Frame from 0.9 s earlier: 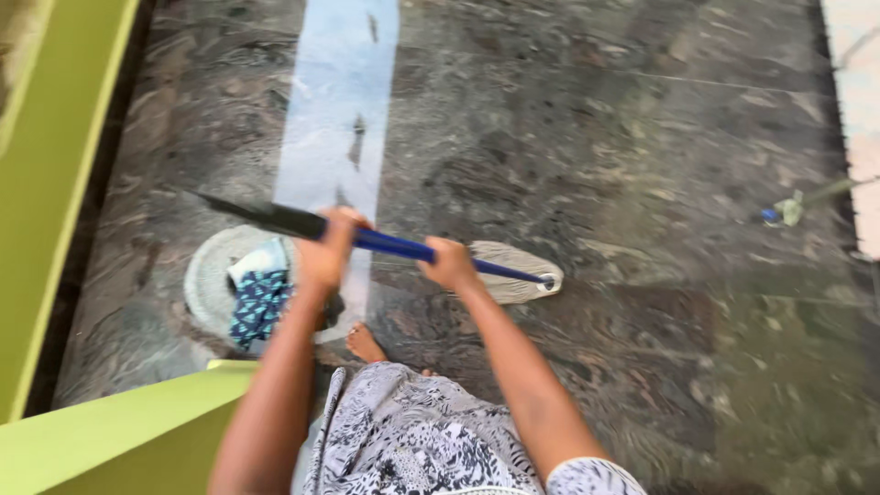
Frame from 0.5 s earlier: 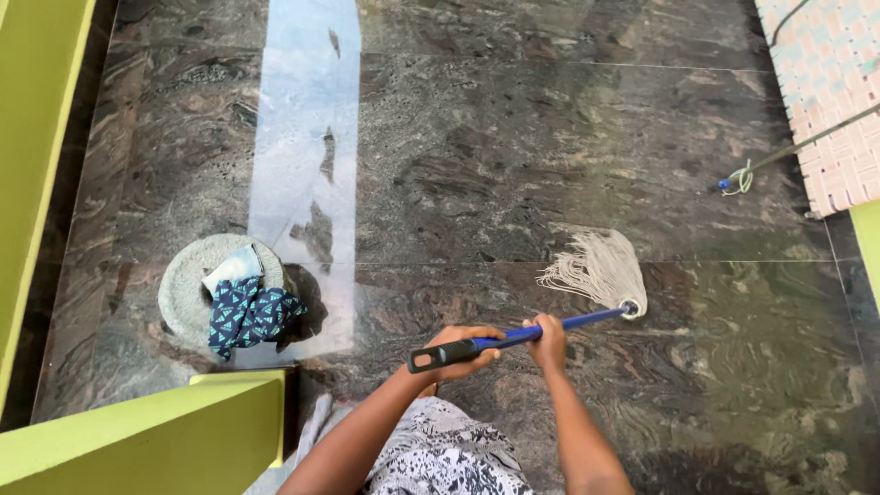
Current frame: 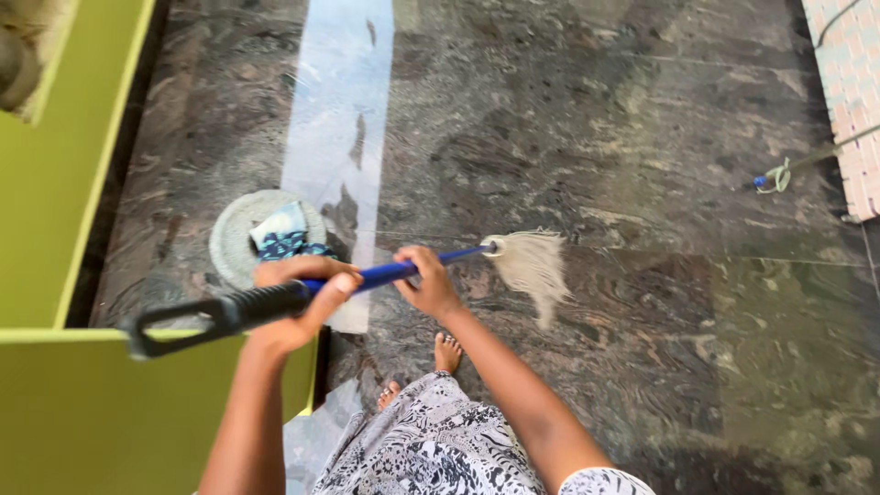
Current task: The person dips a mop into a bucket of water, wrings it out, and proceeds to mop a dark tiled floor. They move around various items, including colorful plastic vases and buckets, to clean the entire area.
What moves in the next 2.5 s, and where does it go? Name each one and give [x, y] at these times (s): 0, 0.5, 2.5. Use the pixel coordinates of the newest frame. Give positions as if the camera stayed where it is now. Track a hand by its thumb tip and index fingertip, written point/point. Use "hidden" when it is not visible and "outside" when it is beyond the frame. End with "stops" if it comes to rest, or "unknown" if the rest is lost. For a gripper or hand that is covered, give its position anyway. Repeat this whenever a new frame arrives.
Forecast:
string mop with blue handle: [392, 272] [377, 322] outside
left hand: [357, 279]/[353, 276] [411, 359]/[326, 363] unknown
right hand: [400, 272]/[408, 258] [370, 312]/[382, 322] outside

